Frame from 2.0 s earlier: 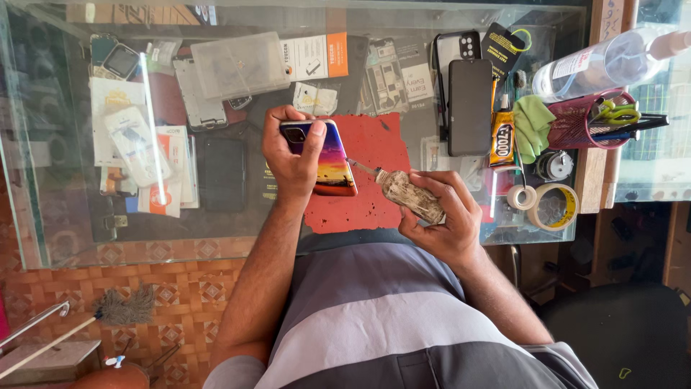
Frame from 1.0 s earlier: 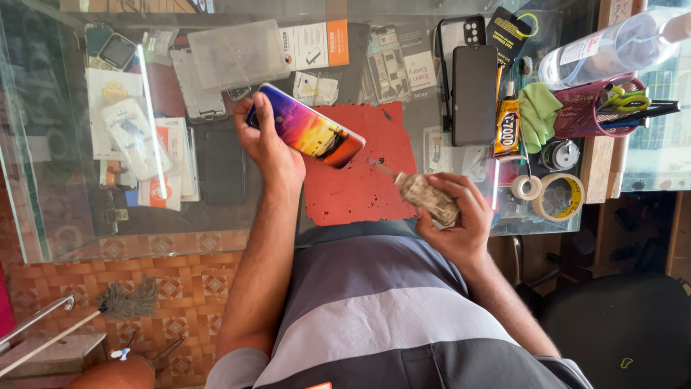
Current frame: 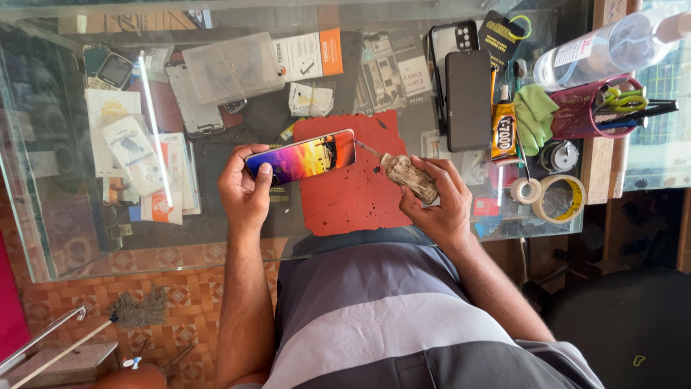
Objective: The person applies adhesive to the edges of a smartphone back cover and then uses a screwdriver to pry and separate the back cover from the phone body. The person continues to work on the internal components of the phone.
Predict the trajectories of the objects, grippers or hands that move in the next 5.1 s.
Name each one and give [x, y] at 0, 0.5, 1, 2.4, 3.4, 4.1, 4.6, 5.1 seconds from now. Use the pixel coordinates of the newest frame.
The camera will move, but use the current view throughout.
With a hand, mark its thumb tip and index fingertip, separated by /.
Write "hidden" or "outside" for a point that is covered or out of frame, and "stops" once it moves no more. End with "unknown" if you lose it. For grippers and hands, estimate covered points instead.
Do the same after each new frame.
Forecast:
smartphone body: [301, 158] [300, 157] [303, 163] [319, 144] [317, 145] [304, 128] stops
sunset-print phone back cover: [301, 158] [300, 158] [303, 163] [320, 155] [318, 153] [304, 128] stops
grimy needle-tip squeeze bottle: [410, 178] [410, 188] [418, 187] [422, 188] [410, 192] [399, 205] [387, 210] [398, 203]
left hand: [268, 162]/[264, 149] [266, 162]/[262, 149] [280, 164]/[271, 145] [356, 146]/[311, 134] [326, 150]/[309, 134] [293, 124]/[279, 111] stops
right hand: [405, 185]/[417, 158] [404, 194]/[414, 169] [413, 196]/[424, 170] [409, 192]/[435, 168] [403, 197]/[419, 173] [395, 212]/[404, 186] [385, 217]/[394, 192] [395, 210]/[405, 186]

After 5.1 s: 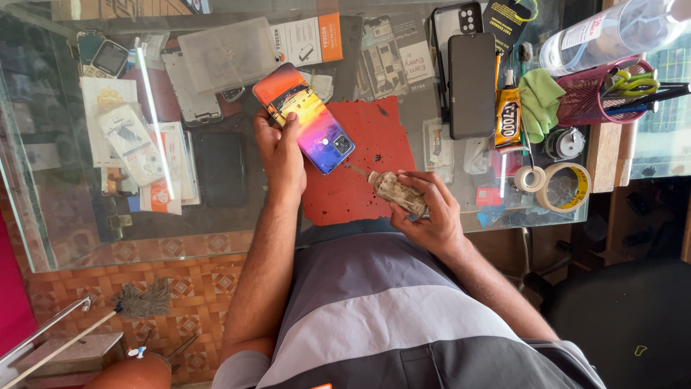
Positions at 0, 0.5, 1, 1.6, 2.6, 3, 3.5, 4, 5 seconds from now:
smartphone body: [304, 119] [305, 118] [306, 120] [344, 141] [358, 151] [355, 152] [356, 155] [367, 163] [344, 160]
sunset-print phone back cover: [304, 119] [305, 118] [306, 120] [341, 152] [354, 160] [350, 162] [350, 164] [363, 174] [342, 176]
grimy needle-tip squeeze bottle: [398, 193] [401, 187] [408, 180] [449, 79] [432, 59] stops
thin metal pry tool: [529, 150] [529, 150] [529, 150] [529, 150] hidden hidden [526, 153] [455, 159] [441, 140]
left hand: [291, 116]/[280, 103] [291, 115]/[281, 104] [295, 114]/[285, 103] [382, 148]/[320, 114] [391, 162]/[331, 127] [388, 162]/[327, 131] [391, 162]/[326, 136] [399, 171]/[359, 146] [381, 162]/[331, 163]
right hand: [395, 200]/[405, 176] [396, 197]/[408, 171] [405, 191]/[417, 166] [445, 99]/[481, 66] [560, 111]/[564, 113] [539, 143]/[546, 144] [514, 156]/[517, 152] [391, 160]/[401, 153] [395, 155]/[400, 153]

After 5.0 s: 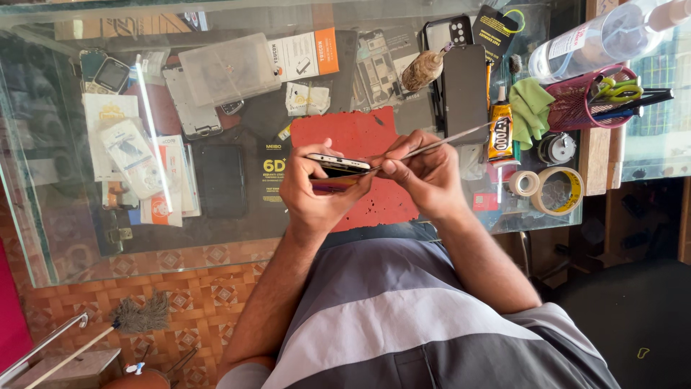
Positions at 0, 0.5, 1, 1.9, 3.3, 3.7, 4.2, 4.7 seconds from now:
smartphone body: [338, 168] [328, 152] [302, 148] [330, 137] [296, 120] [295, 119] [308, 122] [329, 132]
sunset-print phone back cover: [336, 184] [324, 171] [298, 169] [312, 163] [301, 152] [300, 152] [291, 165] [306, 183]
thin metal pry tool: [432, 146] [423, 156] [387, 158] [415, 155] [395, 149] [383, 149] [404, 132] [428, 135]
left hand: [374, 169]/[325, 171] [361, 160]/[315, 154] [324, 153]/[286, 143] [337, 166]/[303, 125] [250, 147]/[254, 107] [246, 145]/[255, 106] [234, 158]/[268, 111] [251, 172]/[292, 116]
right hand: [388, 162]/[392, 160] [375, 168]/[381, 162] [345, 174]/[348, 172] [375, 164]/[379, 160] [364, 149]/[367, 148] [362, 150]/[364, 150] [374, 144]/[367, 148] [433, 155]/[440, 143]

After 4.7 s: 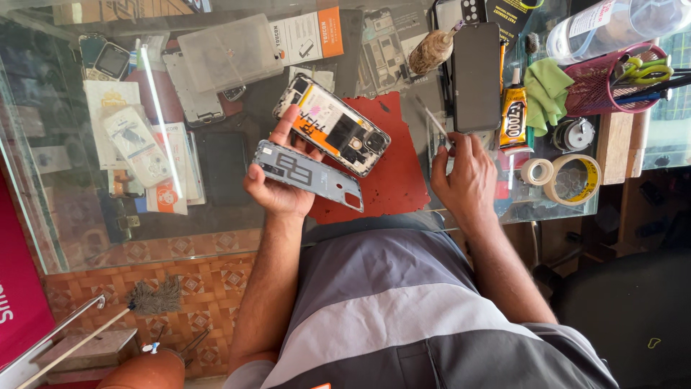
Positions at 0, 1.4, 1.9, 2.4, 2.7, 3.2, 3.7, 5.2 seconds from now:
smartphone body: [333, 124] [368, 149] [370, 151] [367, 151] [368, 152] [369, 151] [372, 142] [376, 144]
sunset-print phone back cover: [309, 176] [235, 158] stops
thin metal pry tool: [437, 124] [434, 122] [461, 132] stops
small orange screwdriver: [502, 63] [502, 63] [504, 51] [528, 37] [496, 55] [545, 26] hidden [401, 188]
black phone with case: [475, 75] [475, 75] [475, 75] [475, 75] [475, 68] [520, 51] [547, 265] hidden
left hand: [251, 167]/[294, 107] [355, 180]/[349, 138] [359, 180]/[354, 147] [357, 180]/[350, 149] [360, 179]/[352, 149] [359, 179]/[352, 148] [360, 172]/[356, 140] [351, 180]/[329, 126]
right hand: [442, 147]/[450, 134] [428, 144]/[429, 133] [509, 67]/[516, 55] [523, 52]/[534, 55] [455, 88]/[508, 54] [497, 55]/[548, 40] [586, 303]/[520, 247] [390, 193]/[401, 183]

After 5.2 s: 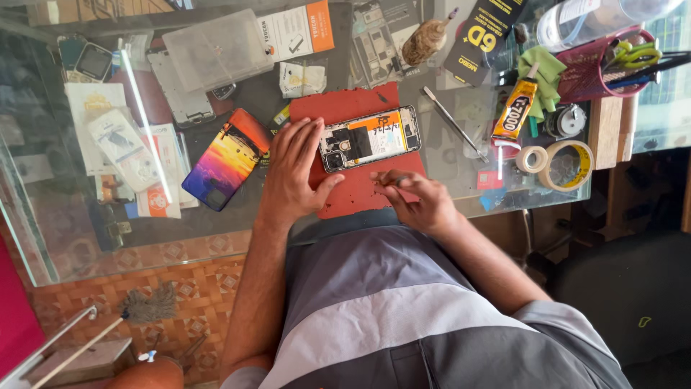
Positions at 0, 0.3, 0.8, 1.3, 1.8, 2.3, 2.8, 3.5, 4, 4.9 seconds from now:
sunset-print phone back cover: [227, 159] [227, 159] [239, 152] [242, 158] [259, 160] [252, 146] [246, 147] [246, 147] [246, 147] [265, 137]
small orange screwdriver: [397, 183] [391, 170] [363, 159] [359, 162] [346, 161] [323, 205] [321, 198] [312, 198] [279, 170] [280, 161]
left hand: [345, 176]/[321, 121] [338, 171]/[315, 122] [266, 165]/[210, 137] [248, 172]/[220, 151] [236, 192]/[257, 177] [256, 168]/[266, 154] [321, 211]/[309, 214] [318, 210]/[303, 214] [289, 182]/[277, 184] [287, 168]/[281, 173]
right hand: [385, 188]/[397, 177] [387, 173]/[414, 171] [367, 165]/[379, 154] [354, 163]/[369, 155] [356, 175]/[361, 172] [358, 177]/[341, 169] [352, 164]/[357, 160] [353, 166]/[365, 158] [354, 165]/[361, 158] [360, 157]/[368, 159]

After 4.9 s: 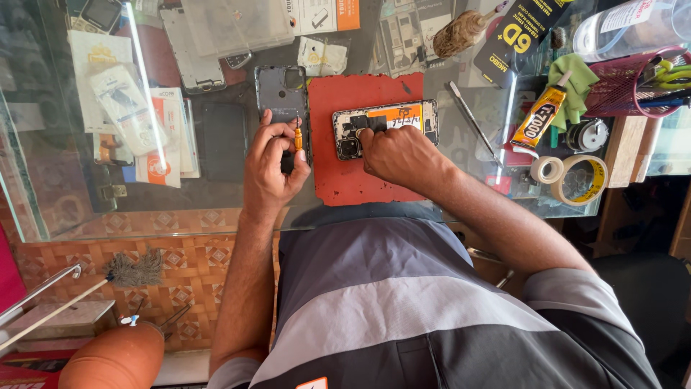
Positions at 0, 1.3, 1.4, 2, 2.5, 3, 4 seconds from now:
small orange screwdriver: [298, 138] [450, 135] [448, 134] [446, 135] [444, 136] [425, 134] [378, 147]
left hand: [301, 147]/[294, 150] [364, 156]/[362, 149] [363, 156]/[362, 150] [364, 154]/[356, 145] [360, 147]/[358, 147] [363, 146]/[358, 139] [358, 162]/[342, 127]
right hand: [375, 145]/[384, 148] [429, 142]/[450, 120] [428, 142]/[448, 120] [425, 144]/[447, 120] [422, 142]/[458, 116] [408, 142]/[455, 117] [375, 152]/[392, 141]

